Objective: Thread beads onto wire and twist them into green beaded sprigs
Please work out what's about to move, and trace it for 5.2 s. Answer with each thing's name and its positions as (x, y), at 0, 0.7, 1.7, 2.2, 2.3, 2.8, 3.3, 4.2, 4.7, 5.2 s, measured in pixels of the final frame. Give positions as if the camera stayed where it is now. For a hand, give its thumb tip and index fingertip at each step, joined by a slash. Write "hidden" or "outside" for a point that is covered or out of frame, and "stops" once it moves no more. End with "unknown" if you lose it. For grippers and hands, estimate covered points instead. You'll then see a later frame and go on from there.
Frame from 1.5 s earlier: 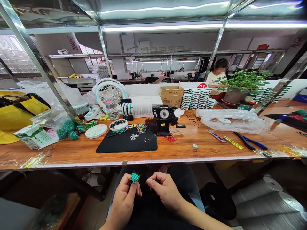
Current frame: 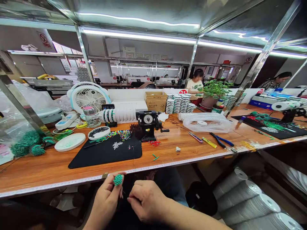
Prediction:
green beaded sprig: (118, 180) (105, 196) (117, 187) (95, 134) (97, 131) (84, 123) (108, 157) (109, 154) (113, 155) (112, 154)
left hand: (124, 176)/(124, 174) (124, 185)/(125, 193) (128, 174)/(130, 179) (101, 133)/(101, 133) (101, 131)/(100, 130) (94, 123)/(95, 126) (122, 155)/(126, 155) (119, 152)/(124, 158) (124, 153)/(128, 157) (124, 150)/(127, 157)
right hand: (132, 199)/(132, 201) (130, 211)/(133, 217) (130, 178)/(129, 168) (134, 162)/(137, 169) (133, 164)/(136, 171) (133, 168)/(134, 173) (129, 162)/(130, 165) (124, 163)/(123, 168) (126, 155)/(127, 167) (130, 154)/(128, 158)

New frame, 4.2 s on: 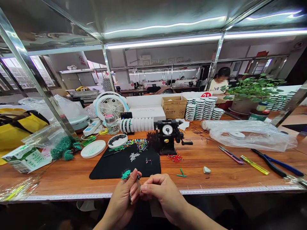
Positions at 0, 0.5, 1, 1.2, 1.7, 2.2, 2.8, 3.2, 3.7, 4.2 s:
green beaded sprig: (126, 174) (130, 175) (129, 174) (130, 172) (142, 174) (139, 170) (139, 172) (144, 179) (108, 160) (91, 162)
small black beaded stem piece: (139, 177) (143, 178) (145, 175) hidden hidden hidden hidden hidden hidden hidden
left hand: (136, 170)/(141, 177) (142, 171)/(146, 175) (142, 168)/(145, 176) (142, 169)/(147, 173) (148, 178)/(149, 182) (145, 173)/(144, 180) (144, 175)/(144, 183) (146, 180)/(147, 183) (113, 164)/(111, 167) (117, 171)/(117, 171)
right hand: (142, 189)/(141, 194) (144, 177)/(145, 191) (148, 174)/(146, 179) (148, 177)/(149, 182) (149, 173)/(147, 177) (149, 184)/(151, 188) (148, 183)/(150, 187) (148, 177)/(147, 179) (155, 180)/(158, 189) (156, 175)/(156, 182)

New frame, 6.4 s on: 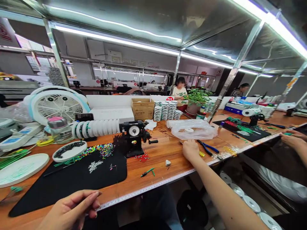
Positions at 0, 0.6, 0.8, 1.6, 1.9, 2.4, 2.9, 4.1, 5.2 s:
pink-handled snips: (182, 143) (122, 181) (122, 183) (104, 200) (148, 175) (182, 156) stops
small black beaded stem piece: (144, 174) (144, 174) (144, 174) (144, 174) (144, 174) hidden hidden (139, 176) hidden
left hand: (98, 196)/(99, 198) (98, 192)/(98, 200) (97, 193)/(92, 201) (97, 196)/(93, 206) (93, 192)/(87, 204) (100, 193)/(92, 203) (26, 159)/(22, 159) (115, 187)/(117, 192) (110, 227)/outside
right hand: (188, 145)/(185, 147) (113, 187)/(117, 195) (116, 186)/(121, 196) (109, 197)/(110, 223) (164, 150)/(167, 155) (114, 196)/(113, 188) (120, 188)/(122, 194) (140, 177)/(137, 179) outside

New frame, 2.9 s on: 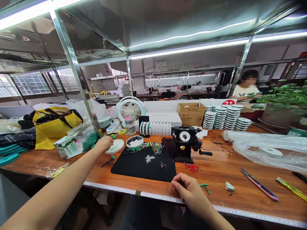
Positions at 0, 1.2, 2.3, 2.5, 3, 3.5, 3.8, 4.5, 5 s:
small black beaded stem piece: hidden (192, 180) hidden hidden hidden (199, 185) stops
thin dark brown wire: hidden hidden hidden hidden hidden hidden (166, 160) (172, 177) (170, 188)
left hand: (119, 138)/(117, 137) (172, 179)/(172, 184) (180, 210)/(177, 225) (176, 200)/(171, 212) (147, 172)/(144, 181) (169, 188)/(163, 198) (165, 158)/(163, 159) (172, 178)/(169, 182) (175, 196)/(172, 202)
right hand: (173, 182)/(175, 189) (195, 181)/(190, 182) outside outside (194, 181)/(196, 187) (166, 194)/(166, 197) (174, 188)/(176, 195) (175, 175)/(171, 179) (169, 182)/(169, 187)

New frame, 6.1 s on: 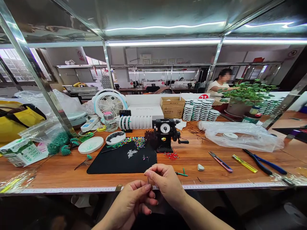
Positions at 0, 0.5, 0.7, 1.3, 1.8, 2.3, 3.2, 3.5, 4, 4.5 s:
thin dark brown wire: (148, 180) (142, 181) (143, 180) (144, 179) (149, 171) (150, 168) (153, 167) (139, 171) (145, 171) (147, 168)
left hand: (152, 185)/(153, 190) (139, 174)/(138, 181) (140, 174)/(136, 187) (142, 175)/(138, 191) (148, 166)/(150, 169) (154, 171)/(156, 170) (158, 167)/(158, 170) (159, 164)/(158, 167) (164, 167)/(163, 171) (164, 169)/(164, 174)
right hand: (146, 172)/(147, 177) (144, 178)/(144, 185) (145, 181)/(144, 188) (145, 179)/(143, 188) (152, 169)/(154, 178) (156, 168)/(157, 176) (163, 168)/(162, 174) (166, 170)/(166, 175) (164, 170)/(161, 171) (164, 171)/(162, 175)

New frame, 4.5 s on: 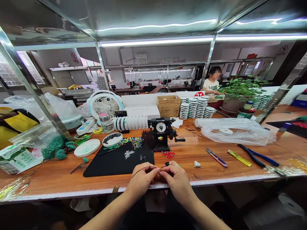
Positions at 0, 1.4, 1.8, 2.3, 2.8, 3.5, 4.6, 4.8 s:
thin dark brown wire: (143, 168) (148, 165) (148, 165) (152, 175) (157, 178) (155, 182) (152, 173) (156, 169)
left hand: (160, 168)/(160, 173) (137, 154)/(139, 155) (135, 156)/(137, 156) (148, 164)/(148, 171) (126, 160)/(128, 157) (126, 157)/(127, 160) (148, 166)/(152, 165) (153, 163)/(157, 163)
right hand: (160, 170)/(159, 174) (161, 174)/(161, 181) (161, 174)/(160, 181) (156, 173)/(156, 167) (157, 170)/(159, 177) (155, 174)/(157, 180) (149, 165)/(148, 166) (153, 162)/(151, 159)

